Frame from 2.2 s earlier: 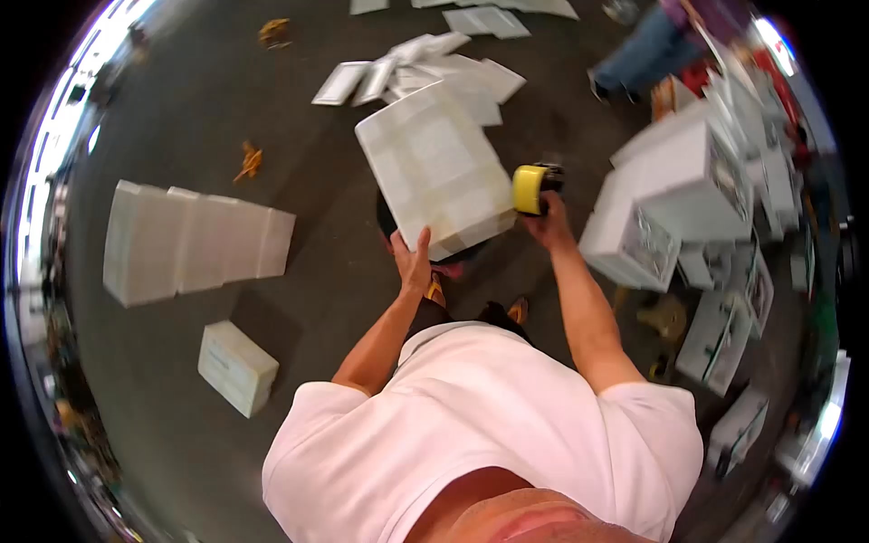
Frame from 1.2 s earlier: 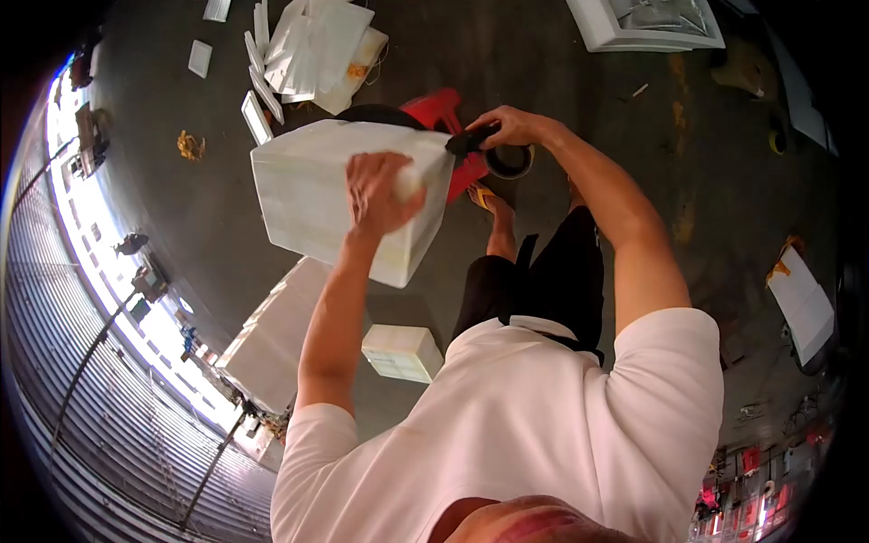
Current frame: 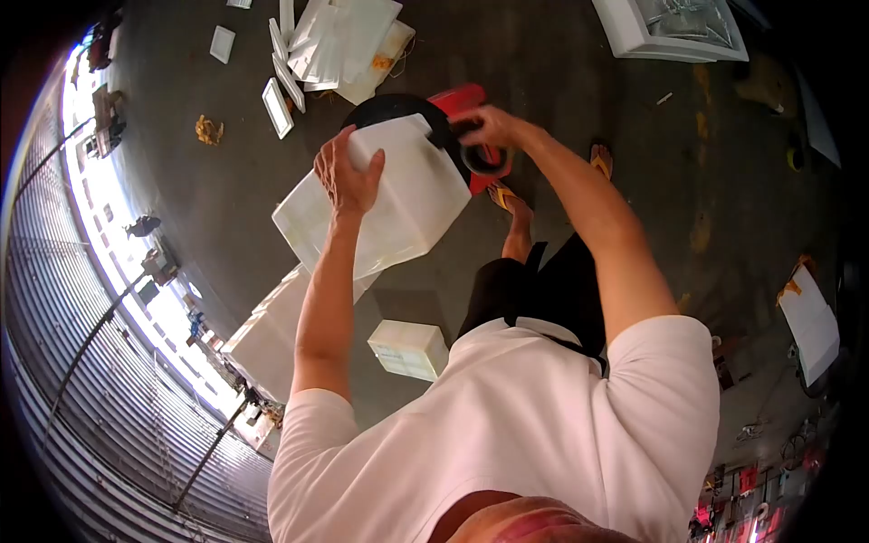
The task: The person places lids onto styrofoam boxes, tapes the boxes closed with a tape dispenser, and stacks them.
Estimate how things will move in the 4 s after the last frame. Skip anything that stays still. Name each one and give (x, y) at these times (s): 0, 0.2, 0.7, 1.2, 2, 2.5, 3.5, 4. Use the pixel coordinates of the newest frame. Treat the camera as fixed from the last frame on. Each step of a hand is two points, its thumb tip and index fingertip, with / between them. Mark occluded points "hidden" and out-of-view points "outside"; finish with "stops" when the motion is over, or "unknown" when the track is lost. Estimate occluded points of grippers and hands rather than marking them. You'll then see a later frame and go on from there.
taped white styrofoam box: (377, 197) (377, 196) (379, 185) (377, 183) (355, 191) (334, 175) (348, 221) (372, 206)
black tape dispenser with yellow tape roll: (475, 149) (504, 175) (520, 193) (527, 212) (491, 122) (449, 168) (418, 134) (409, 132)
left hand: (384, 154)/(357, 123) (334, 128)/(302, 124) (333, 116)/(298, 102) (295, 129)/(265, 135) (436, 190)/(407, 136) (320, 96)/(276, 107) (428, 235)/(410, 187) (383, 164)/(329, 141)
right hand: (463, 146)/(448, 126) (495, 177)/(477, 154) (516, 191)/(499, 167) (518, 211)/(504, 189) (468, 118)/(449, 101) (443, 161)/(432, 132) (405, 128)/(391, 111) (394, 128)/(386, 109)

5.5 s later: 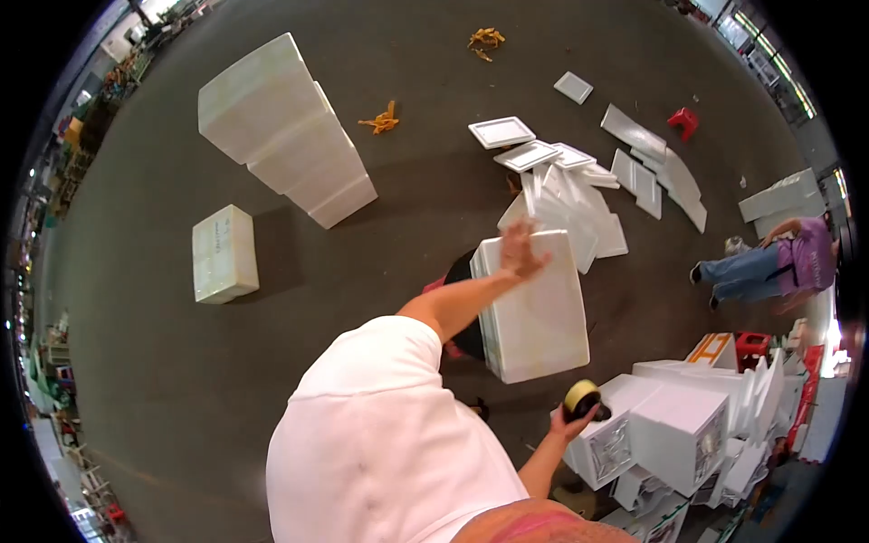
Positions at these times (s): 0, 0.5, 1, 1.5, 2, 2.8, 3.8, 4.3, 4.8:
taped white styrofoam box: (531, 305) (507, 304) (301, 31) (225, 44) (237, 43) (222, 57) stops
black tape dispenser with yellow tape roll: (585, 402) (571, 348) outside outside (366, 37) (390, 514) outside (682, 513) (690, 498)
white styrofoam box with foil liner: (679, 434) (679, 434) (679, 434) (679, 434) (679, 434) (679, 434) (679, 434) (679, 434) (710, 457)
left hand: (553, 255)/(536, 219) (476, 250)/(452, 268) (181, 62)/(191, 65) (148, 61)/(149, 68) (200, 121)/(206, 116) (443, 140)/(405, 126) (670, 504)/(687, 482) (697, 433)/(696, 413) (693, 426)/(689, 416)
right hand: (599, 407)/(594, 395) (577, 353)/(569, 343) outside outside (348, 58)/(360, 44) (391, 517)/(390, 507) outside/(530, 539) (680, 516)/(679, 510) (687, 503)/(686, 495)

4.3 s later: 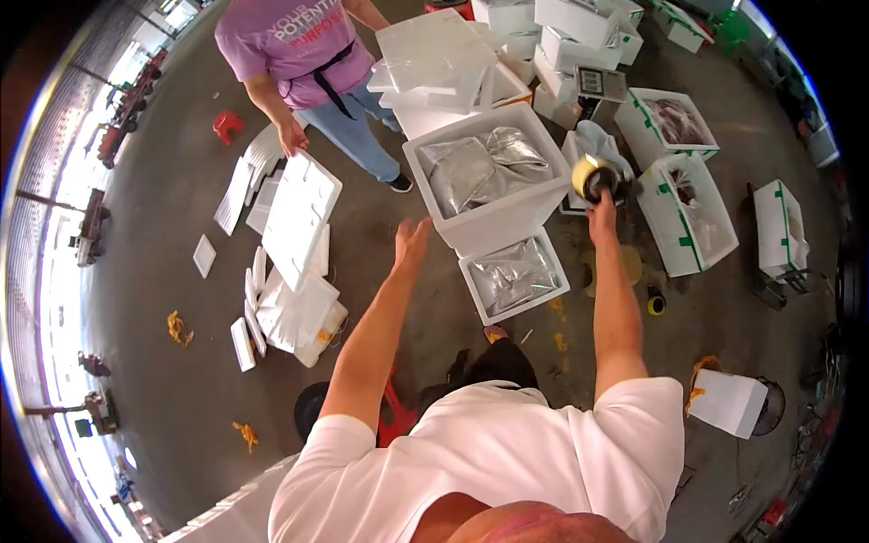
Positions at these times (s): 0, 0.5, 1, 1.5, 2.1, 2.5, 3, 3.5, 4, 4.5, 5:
black tape dispenser with yellow tape roll: (600, 179) (571, 171) (359, 336) (315, 410) (456, 359) (436, 353) (459, 352) (469, 350) (441, 340) (311, 398) (314, 404)
white styrofoam box with foil liner: (489, 176) (484, 193) (351, 385) (311, 437) (316, 469) (319, 464) (319, 464) (309, 461) (310, 456) (310, 456) (305, 450)
white styrofoam lid: (300, 217) (300, 217) (300, 217) (300, 217) (300, 217) (300, 217) (285, 461) (290, 450) stops
left hand: (427, 224)/(407, 221) (419, 232)/(411, 234) (332, 458)/(331, 451) (314, 483)/(298, 491) (308, 497)/(303, 500) (289, 514)/(287, 516) (291, 494)/(277, 503) (331, 444)/(296, 433) (339, 477)/(304, 493) (351, 505)/(331, 529) (313, 481)/(310, 489)
right hand: (603, 186)/(594, 183) (577, 178)/(566, 177) (371, 349)/(367, 344) (316, 417)/(322, 412) (452, 364)/(458, 367) (434, 357)/(440, 359) (451, 355)/(458, 360) (465, 351)/(463, 358) (440, 345)/(445, 347) (316, 408)/(313, 402) (316, 409)/(320, 389)

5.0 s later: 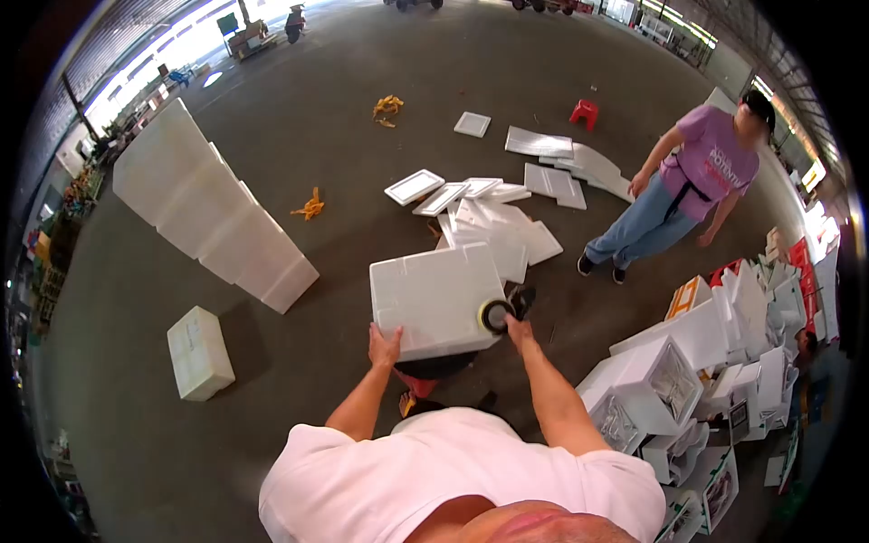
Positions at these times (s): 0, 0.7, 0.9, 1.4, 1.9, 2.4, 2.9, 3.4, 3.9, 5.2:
black tape dispenser with yellow tape roll: (504, 311) (498, 327) (555, 357) hidden (560, 456) (648, 376) (506, 295) (496, 321) (541, 394) (513, 341)
white styrofoam box with foil liner: (437, 310) (431, 307) (437, 310) (436, 321) (442, 323) (441, 311) (447, 305) (437, 299) (453, 321) (459, 307)
white styrofoam lid: (436, 297) (432, 296) (439, 301) (437, 301) (443, 306) (443, 303) (448, 297) (438, 292) (455, 310) (458, 298)
left hand: (402, 328)/(372, 322) (390, 327)/(372, 313) (392, 330)/(378, 318) (397, 325)/(378, 313) (401, 326)/(387, 313) (387, 331)/(370, 323) (387, 317)/(368, 312) (393, 313)/(376, 302) (459, 342)/(457, 303) (485, 352)/(506, 322)
right hand: (507, 315)/(520, 313) (495, 332)/(504, 330) (549, 357)/(549, 356) unknown

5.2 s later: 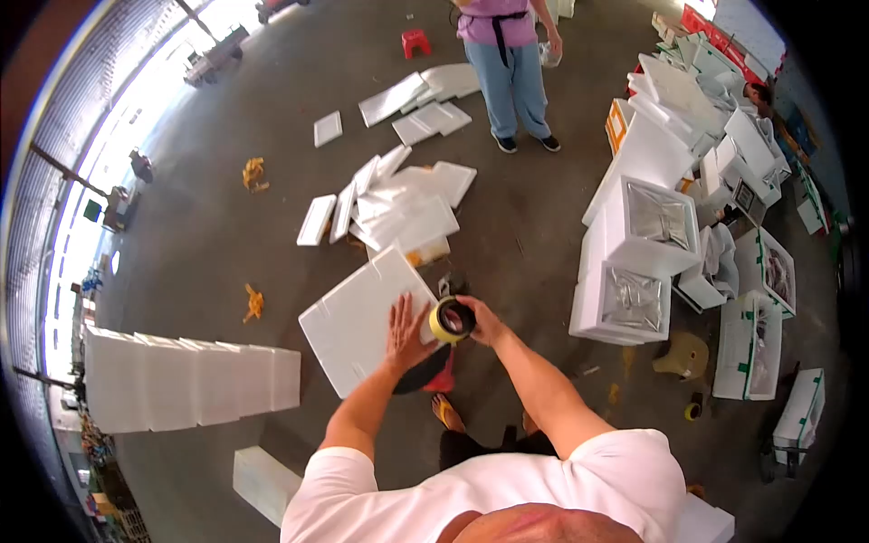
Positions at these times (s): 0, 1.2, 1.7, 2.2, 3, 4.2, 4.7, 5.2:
black tape dispenser with yellow tape roll: (451, 314) (492, 335) (497, 351) (507, 355) (494, 331) (465, 307) (424, 268) (505, 319)
white styrofoam box with foil liner: (373, 326) (399, 324) (399, 324) (399, 324) (397, 320) (390, 312) (382, 316) (385, 318)
white styrofoam lid: (367, 319) (392, 312) (392, 312) (392, 312) (391, 311) (382, 304) (368, 311) (371, 311)
left hand: (435, 341)/(430, 303) (473, 312)/(469, 297) (484, 324)/(481, 314) (476, 313)/(474, 313) (436, 335)/(436, 301) (433, 305)/(427, 281) (403, 293)/(389, 274) (394, 288)/(379, 270)
right hand: (459, 296)/(445, 301) (501, 322)/(492, 324) (503, 333)/(495, 331) (514, 337)/(506, 343) (503, 316)/(497, 313) (465, 297)/(459, 284) (415, 260)/(410, 251) (509, 302)/(504, 300)

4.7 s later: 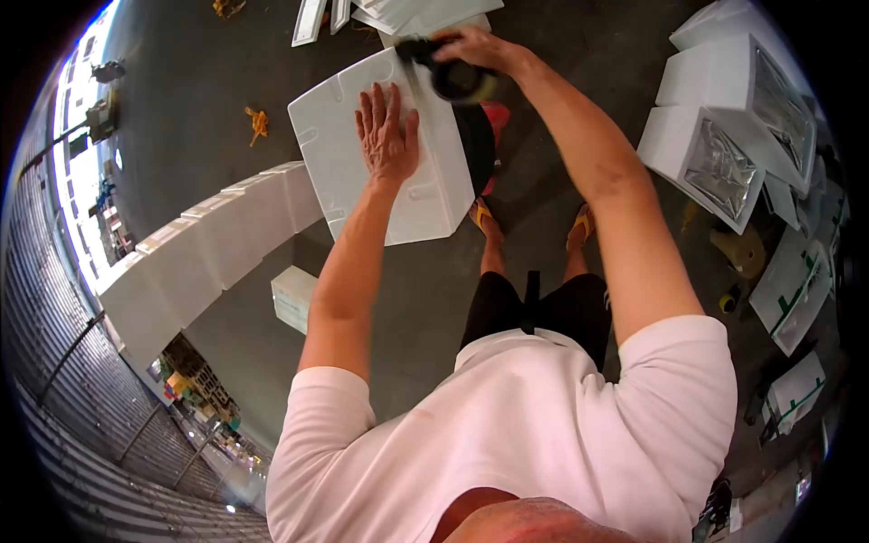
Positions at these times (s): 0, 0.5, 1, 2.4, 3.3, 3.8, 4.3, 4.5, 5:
black tape dispenser with yellow tape roll: (452, 71) (578, 163) (531, 82) (478, 114) (538, 216) (542, 216) (444, 106) (496, 209) (517, 189)
white styrofoam box with foil liner: (387, 152) (392, 151) (387, 153) (396, 173) (397, 166) (394, 153) (379, 157) (373, 154) (382, 172)
white styrofoam lid: (364, 147) (370, 143) (373, 150) (383, 170) (383, 163) (382, 148) (360, 156) (356, 152) (367, 169)
left hand: (417, 115)/(392, 86) (402, 106)/(374, 82) (431, 166)/(436, 123) (440, 145)/(409, 114) (397, 103)/(365, 96) (435, 108)/(396, 85) (416, 145)/(390, 114) (392, 117)/(361, 104) (358, 107)/(330, 114)
right hand: (434, 59)/(426, 44) (590, 143)/(580, 131) (525, 57)/(516, 44) (467, 101)/(458, 84) (536, 208)/(523, 176) (539, 206)/(528, 175) (439, 97)/(436, 79) (493, 205)/(479, 178) (529, 168)/(536, 154)

